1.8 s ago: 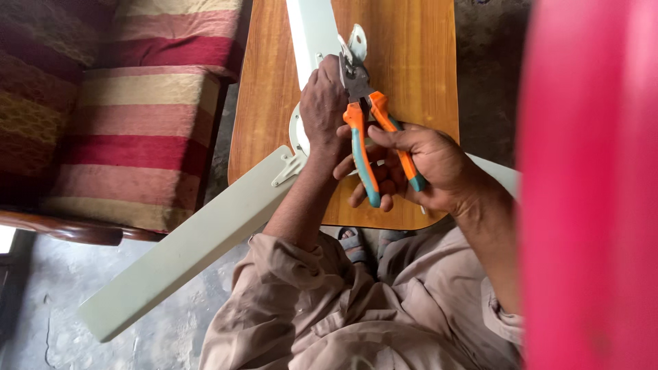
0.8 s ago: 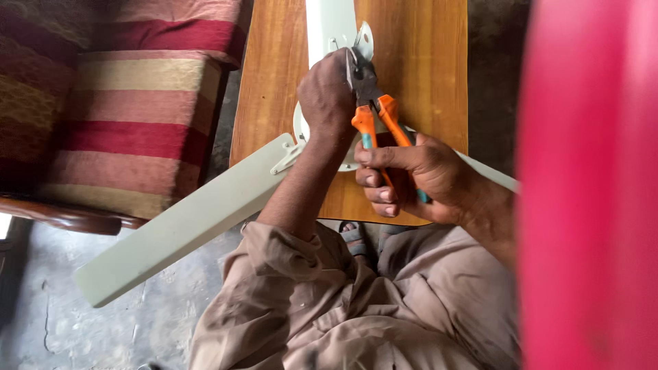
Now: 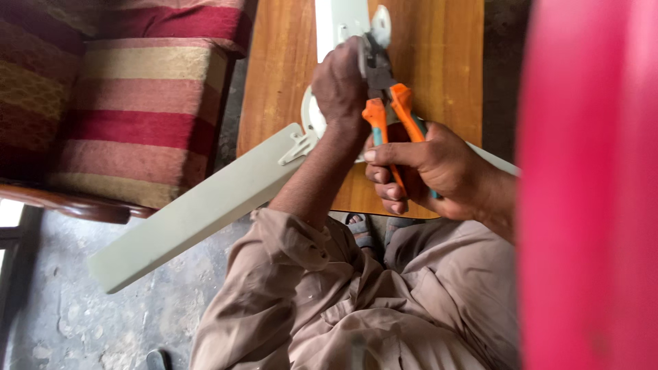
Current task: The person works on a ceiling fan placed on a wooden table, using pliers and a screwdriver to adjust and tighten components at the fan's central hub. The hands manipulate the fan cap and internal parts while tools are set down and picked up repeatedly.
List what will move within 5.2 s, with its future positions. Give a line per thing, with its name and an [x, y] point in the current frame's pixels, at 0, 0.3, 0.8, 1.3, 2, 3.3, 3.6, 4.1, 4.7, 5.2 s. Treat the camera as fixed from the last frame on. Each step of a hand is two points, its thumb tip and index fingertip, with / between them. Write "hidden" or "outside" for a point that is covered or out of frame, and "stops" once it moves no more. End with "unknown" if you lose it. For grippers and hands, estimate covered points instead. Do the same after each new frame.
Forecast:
orange and teal pliers: [391, 113] [391, 114] [391, 120] [401, 178] [381, 187] [374, 189] [375, 190] [373, 189] [369, 188] [368, 184]
white three-blade ceiling fan: [345, 113] [345, 112] [347, 115] [347, 114] [356, 110] [359, 105] [362, 104] [361, 104] [339, 108] [330, 105]
black rubber roller: hidden hidden hidden hidden [338, 26] outside outside outside outside outside
left hand: [369, 46]/[361, 55] [371, 54]/[359, 63] [376, 48]/[362, 64] [388, 37]/[354, 61] [359, 58]/[329, 31] [348, 3]/outside [356, 3]/outside [353, 18]/outside [355, 10]/outside [369, 3]/outside
right hand: [371, 155]/[373, 156] [370, 155]/[375, 157] [391, 120]/[359, 143] [409, 193]/[376, 188] [384, 204]/[396, 186] [382, 208]/[393, 188] [382, 209]/[392, 186] [380, 210]/[390, 185] [377, 205]/[386, 184] [372, 201]/[383, 181]

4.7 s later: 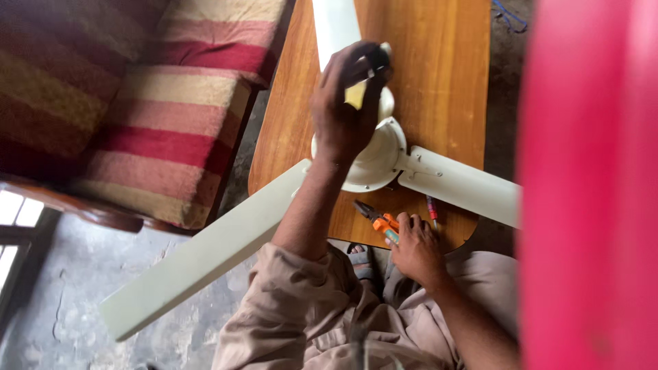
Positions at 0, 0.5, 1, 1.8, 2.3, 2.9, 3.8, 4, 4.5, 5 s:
white three-blade ceiling fan: [362, 150] [354, 147] [374, 152] [399, 156] [399, 157] [389, 157] [393, 157] [396, 157] [402, 158] [408, 157]
black rubber roller: [376, 60] [384, 54] [379, 55] [383, 66] [377, 70] [347, 66] [358, 70] [353, 67] hidden hidden
left hand: [384, 72]/[369, 44] [396, 67]/[382, 44] [392, 67]/[383, 46] [383, 68]/[380, 55] [369, 62]/[374, 48] [337, 50]/[349, 52] [347, 48]/[354, 51] [343, 48]/[353, 51] [348, 49]/[355, 51] [335, 38]/[354, 55]
right hand: [390, 241]/[400, 221] [386, 237]/[398, 218] [389, 242]/[401, 224] [382, 236]/[397, 212] [390, 239]/[414, 206] [415, 220]/[438, 215] [426, 225]/[452, 180] [427, 229]/[451, 184] stops

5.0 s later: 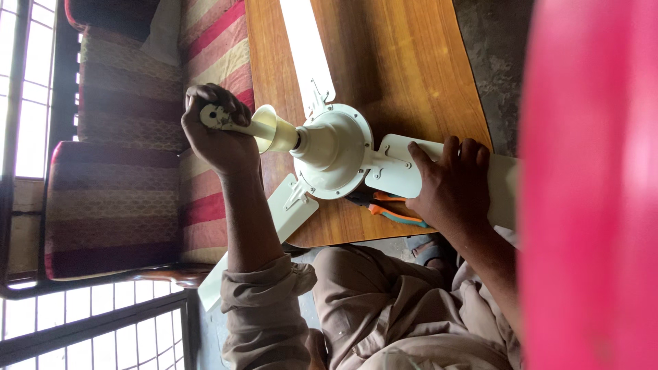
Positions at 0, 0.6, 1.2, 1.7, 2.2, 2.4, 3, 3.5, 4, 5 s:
white three-blade ceiling fan: [332, 149] [331, 147] [323, 150] [321, 152] [330, 147] [321, 151] [313, 151] [304, 162] [296, 168] [283, 179]
black rubber roller: hidden [209, 108] [206, 100] [207, 87] hidden hidden hidden [230, 97] [226, 97] [232, 107]
left hand: [189, 97]/[212, 100] [187, 97]/[212, 101] [234, 115]/[202, 92] [237, 102]/[210, 83] [242, 101]/[201, 86] [240, 100]/[196, 94] [255, 96]/[188, 102] [253, 108]/[218, 99] [255, 106]/[214, 98] [250, 115]/[206, 96]
right hand: [414, 202]/[416, 144] [414, 198]/[416, 144] [414, 198]/[416, 143] [415, 197]/[416, 146] [421, 195]/[423, 139] [431, 175]/[425, 132] [386, 170]/[386, 169] [376, 181]/[376, 179] [238, 120]/[235, 111] [233, 113]/[237, 107]

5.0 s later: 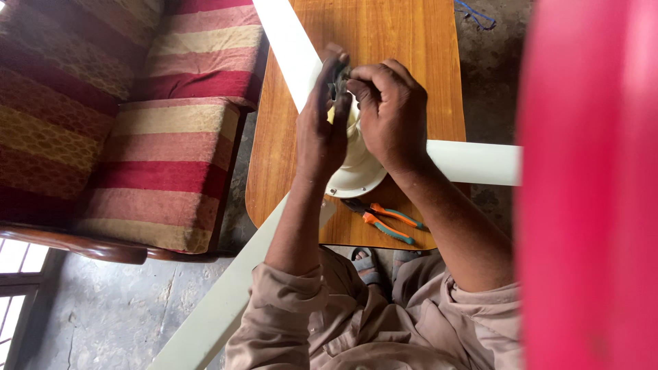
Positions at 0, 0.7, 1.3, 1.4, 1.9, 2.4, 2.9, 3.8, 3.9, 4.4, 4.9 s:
white three-blade ceiling fan: [351, 158] [346, 158] [343, 156] [344, 157] [343, 156] [342, 155] [339, 155] [340, 152] [338, 154] [344, 155] [348, 157]
small metal bolt: [347, 79] [353, 80] [354, 75] [355, 74] [359, 74] [363, 70] [362, 76] [364, 71] [363, 74] [362, 77] [368, 82]
left hand: [346, 91]/[324, 55] [345, 91]/[343, 55] [346, 89]/[345, 56] [348, 89]/[345, 57] [351, 89]/[347, 56] [356, 90]/[350, 56] [358, 91]/[353, 57] [354, 88]/[351, 52] [354, 88]/[350, 53] [358, 92]/[351, 59] [360, 98]/[354, 63]
right hand: [348, 81]/[354, 77] [352, 79]/[356, 80] [361, 61]/[363, 91] [358, 70]/[368, 80] [364, 64]/[364, 91] [373, 71]/[373, 76] [369, 83]/[374, 78] [373, 79]/[374, 74] [370, 77]/[376, 78] [376, 87]/[378, 77] [374, 67]/[381, 89]

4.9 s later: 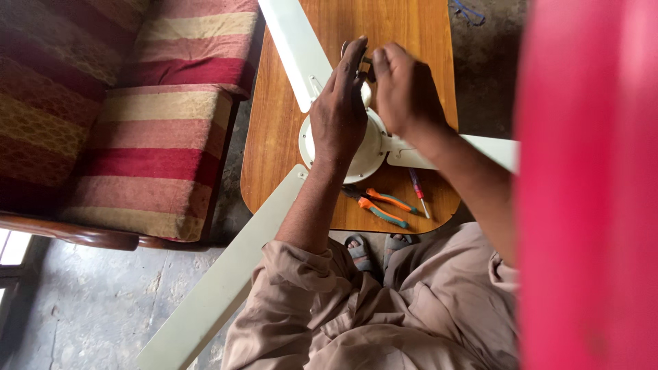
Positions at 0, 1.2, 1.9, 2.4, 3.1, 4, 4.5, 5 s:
white three-blade ceiling fan: [345, 139] [337, 121] [343, 127] [351, 133] stops
small metal bolt: [368, 61] [378, 53] [384, 49] [377, 53] [383, 48] stops
left hand: [358, 78]/[354, 40] [368, 73]/[350, 49] [368, 77]/[353, 52] [352, 57]/[358, 36] [360, 56]/[363, 35] [361, 54]/[365, 37] [357, 52]/[361, 34] [358, 49]/[364, 32]
right hand: [374, 44]/[380, 68] [382, 56]/[385, 44] [385, 57]/[389, 51] [384, 55]/[385, 54] [386, 52]/[390, 59] [390, 41]/[390, 62] [384, 57]/[390, 50] [380, 46]/[387, 61]

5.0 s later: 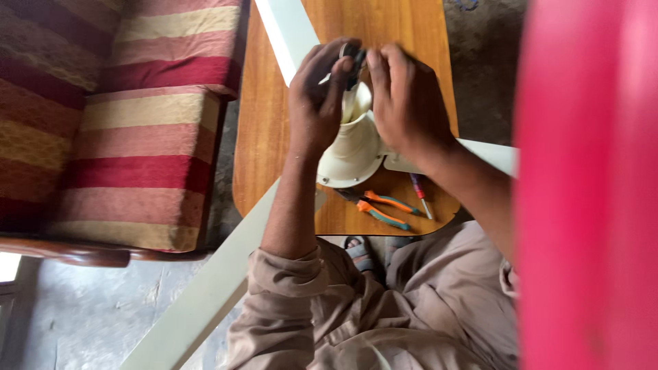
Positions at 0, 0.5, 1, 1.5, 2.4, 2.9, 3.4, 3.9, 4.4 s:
right hand: [369, 54]/[378, 69] [379, 46]/[381, 71] [377, 56]/[380, 61] [370, 71]/[376, 64] [375, 68]/[371, 52] [370, 48]/[375, 60] [380, 57]/[380, 63] [378, 61]/[379, 61] [372, 46]/[387, 74]

